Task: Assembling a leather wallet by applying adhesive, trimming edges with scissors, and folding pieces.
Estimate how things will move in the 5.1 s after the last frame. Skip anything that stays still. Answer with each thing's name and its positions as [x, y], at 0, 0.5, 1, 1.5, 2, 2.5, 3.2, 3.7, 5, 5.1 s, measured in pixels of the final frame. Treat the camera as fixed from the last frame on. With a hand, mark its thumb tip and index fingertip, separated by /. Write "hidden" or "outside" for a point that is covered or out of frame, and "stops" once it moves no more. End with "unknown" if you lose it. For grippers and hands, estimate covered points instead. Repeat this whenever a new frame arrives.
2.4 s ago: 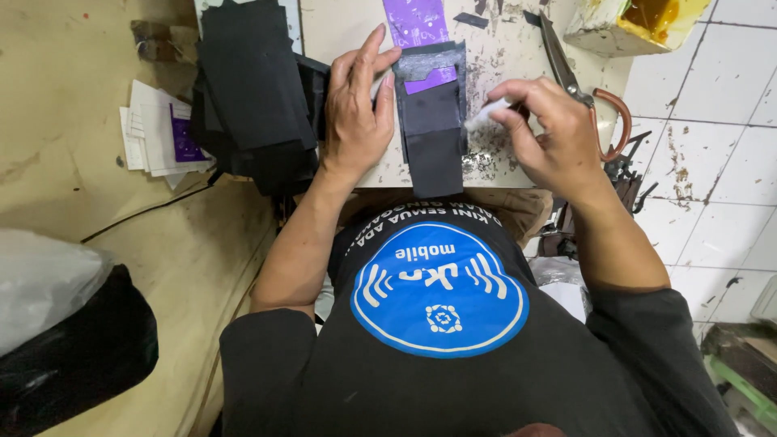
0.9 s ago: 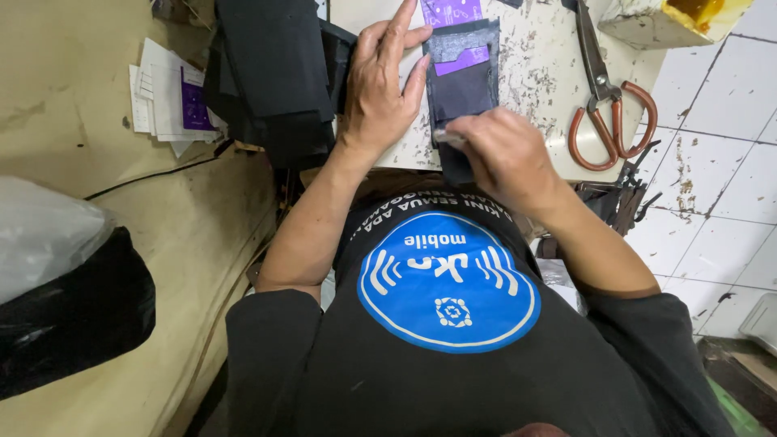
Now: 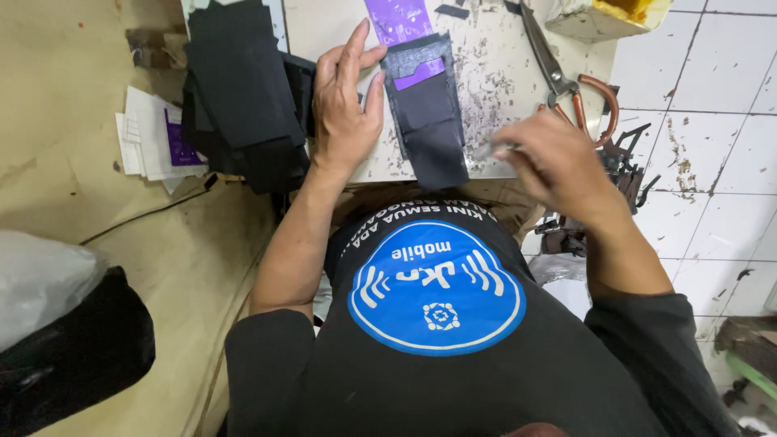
small white glue brush: [495, 149] [553, 61] [575, 87] [565, 92] stops
left hand: [381, 74]/[363, 23] [394, 89]/[379, 40] [442, 182]/[453, 174] [427, 156]/[432, 142] [399, 94]/[392, 98] [399, 81]/[388, 92] [401, 83]/[389, 93] [399, 77]/[389, 90] [474, 183]/[459, 91] [475, 205]/[466, 121]
right hand: [502, 152]/[491, 147] [551, 80]/[569, 85] [575, 101]/[590, 98] [506, 128]/[521, 118] [443, 82]/[449, 81] [437, 69]/[435, 60] [489, 53]/[482, 42] [435, 77]/[433, 61] [455, 63]/[447, 49] [456, 64]/[445, 48]

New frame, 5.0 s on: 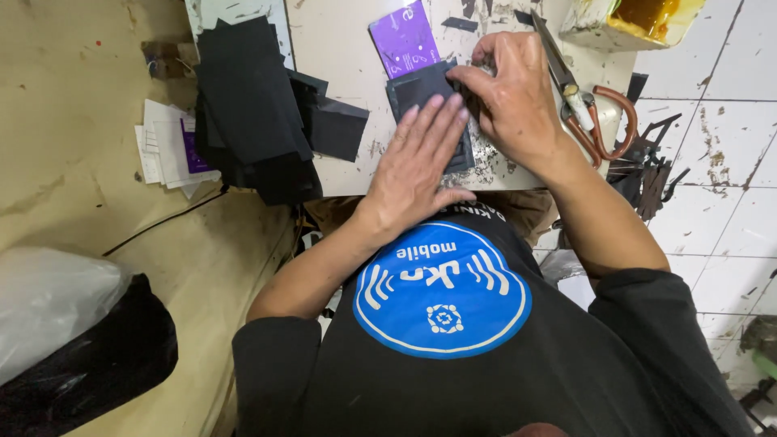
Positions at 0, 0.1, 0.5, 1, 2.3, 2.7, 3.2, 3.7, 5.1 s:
black wallet panel with purple card insert: [425, 107] [427, 110] [414, 122] [409, 120] [431, 123] [431, 126] [435, 127] [439, 129] [433, 124]
small white glue brush: [579, 109] [579, 109] [579, 109] [579, 109] [579, 109] [579, 111] outside outside [467, 136]
left hand: [480, 201]/[466, 111] [481, 224]/[473, 141] [378, 85]/[357, 47] [395, 90]/[362, 46] [405, 118]/[375, 80] [413, 110]/[383, 62] [425, 94]/[393, 37] [444, 126]/[420, 56] [444, 141]/[434, 99]
right hand: [462, 81]/[454, 68] [463, 83]/[452, 67] [428, 93]/[436, 78] [384, 157]/[407, 86] [628, 103]/[640, 95] [573, 118]/[590, 115] outside outside [486, 134]/[458, 118]

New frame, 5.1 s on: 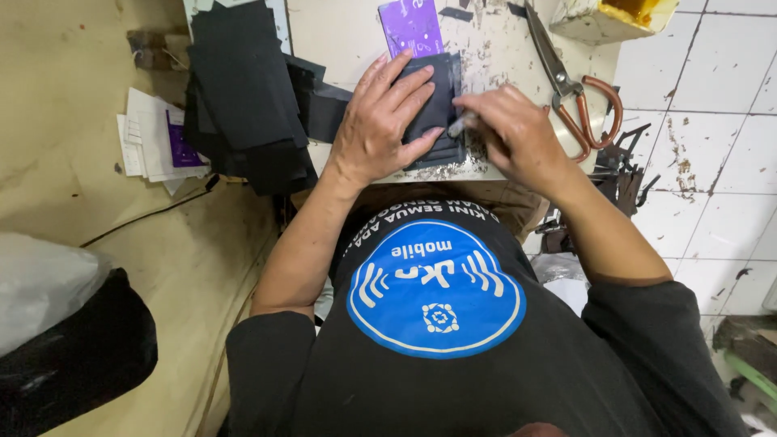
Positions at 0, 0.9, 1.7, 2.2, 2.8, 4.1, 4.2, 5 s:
black wallet panel with purple card insert: [431, 109] [426, 109] [433, 106] [425, 109] [425, 114] [455, 102] [455, 102] [441, 113]
small white glue brush: [463, 124] [400, 69] [417, 155] [596, 74] outside [520, 87] [515, 99] [447, 98]
left hand: [442, 127]/[433, 84] [395, 66]/[360, 7] [391, 62]/[369, 30] [376, 41]/outside [402, 31]/[390, 10] [399, 100]/[396, 61] [400, 100]/[396, 68] [404, 110]/[389, 95]
right hand: [482, 121]/[456, 103] [406, 58]/[398, 43] [417, 162]/[409, 141] [602, 77]/[616, 56] outside [531, 90]/[527, 66] [528, 98]/[520, 76] [458, 95]/[447, 75]

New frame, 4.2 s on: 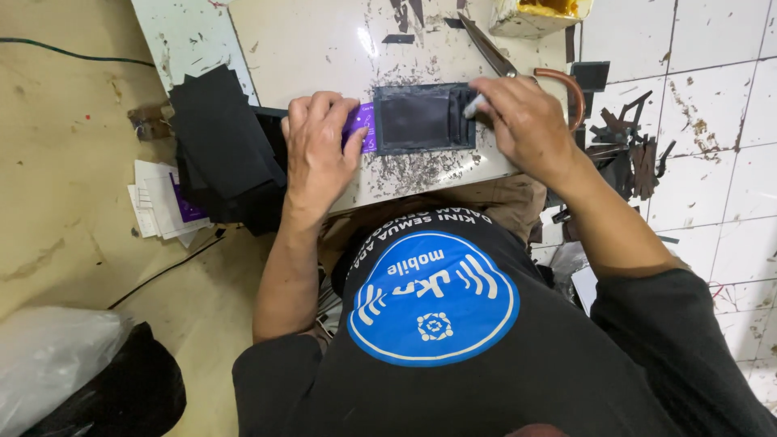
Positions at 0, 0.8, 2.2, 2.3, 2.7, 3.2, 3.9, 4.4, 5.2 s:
black wallet panel with purple card insert: [421, 119] [411, 132] [425, 117] [420, 124] [412, 124] stops
small white glue brush: [476, 106] [405, 118] [554, 67] [547, 71] [548, 83] [523, 76] stops
black rectangular lining piece: hidden hidden hidden hidden hidden hidden [412, 171] [409, 166] [408, 130]
left hand: [364, 129]/[354, 101] [371, 137]/[355, 125] [379, 182]/[361, 126] [375, 187]/[358, 130] [398, 46]/[406, 12] outside [371, 166]/[389, 156] [373, 169]/[372, 174] [379, 136]/[369, 151]
right hand: [486, 103]/[471, 85] [410, 116]/[394, 101] [558, 83]/[575, 69] [550, 89]/[565, 83] [535, 100]/[565, 79] [515, 108]/[545, 75] [431, 163]/[453, 113] [442, 147]/[464, 122] [439, 114]/[452, 98]

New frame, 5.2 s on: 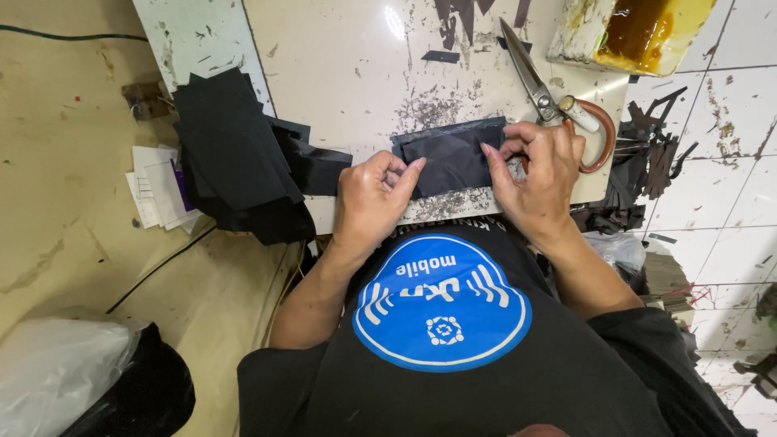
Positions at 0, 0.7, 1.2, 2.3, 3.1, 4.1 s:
black wallet panel with purple card insert: [449, 146] [449, 146] [449, 146] [447, 156] [450, 154] [451, 164]
black rectangular lining piece: [452, 160] [450, 160] [446, 163] [446, 165] [443, 165] [449, 178]
left hand: [420, 164]/[406, 176] [417, 162]/[402, 175] [414, 165]/[400, 176] [424, 195]/[419, 162] [430, 200]/[418, 161] [391, 179]/[400, 145]
right hand: [488, 145]/[506, 133] [487, 145]/[511, 134] [483, 142]/[490, 140] [471, 174]/[469, 147] [448, 186]/[429, 160] [482, 166]/[506, 116]

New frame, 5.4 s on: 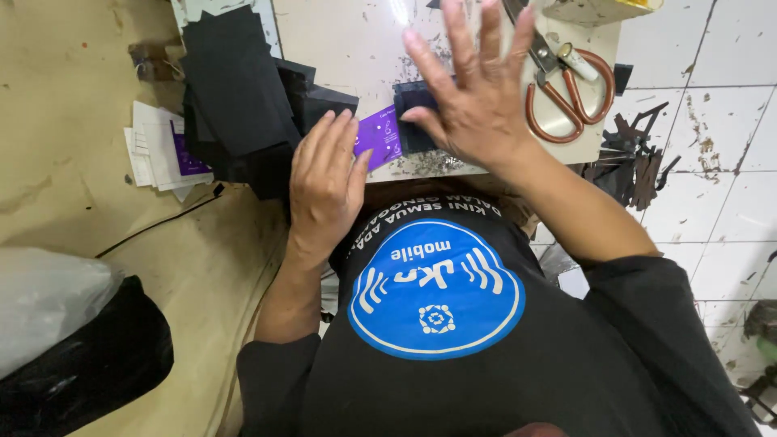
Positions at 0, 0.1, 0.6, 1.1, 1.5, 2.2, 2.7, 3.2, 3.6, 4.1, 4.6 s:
black wallet panel with purple card insert: [425, 115] [422, 118] [450, 116] [434, 117] [452, 118] [463, 136] [435, 124] [424, 119] [414, 122] [408, 116] [409, 117]
small white glue brush: [578, 62] [578, 62] [578, 62] [578, 62] [578, 62] [592, 70] outside outside outside [483, 68] [431, 47]
black rectangular lining piece: [425, 120] [422, 123] [441, 129] [441, 129] [461, 129] [466, 158] [460, 152] [439, 137] [419, 140] [406, 126] [401, 122]
left hand: [367, 151]/[355, 119] [380, 153]/[359, 114] [393, 156]/[377, 116] [383, 128]/[368, 95] [430, 133]/[397, 93] [443, 130]/[410, 69] [411, 111]/[408, 77] [421, 77]/[419, 56] [416, 76]/[415, 56] [425, 121]/[414, 77] [426, 121]/[414, 76]
right hand: [401, 117]/[412, 35] [402, 113]/[411, 21] [601, 26]/outside [431, 13]/outside [612, 75]/[630, 59] [592, 87]/[603, 73] outside outside outside [493, 67]/[479, 42] [434, 39]/[426, 20]

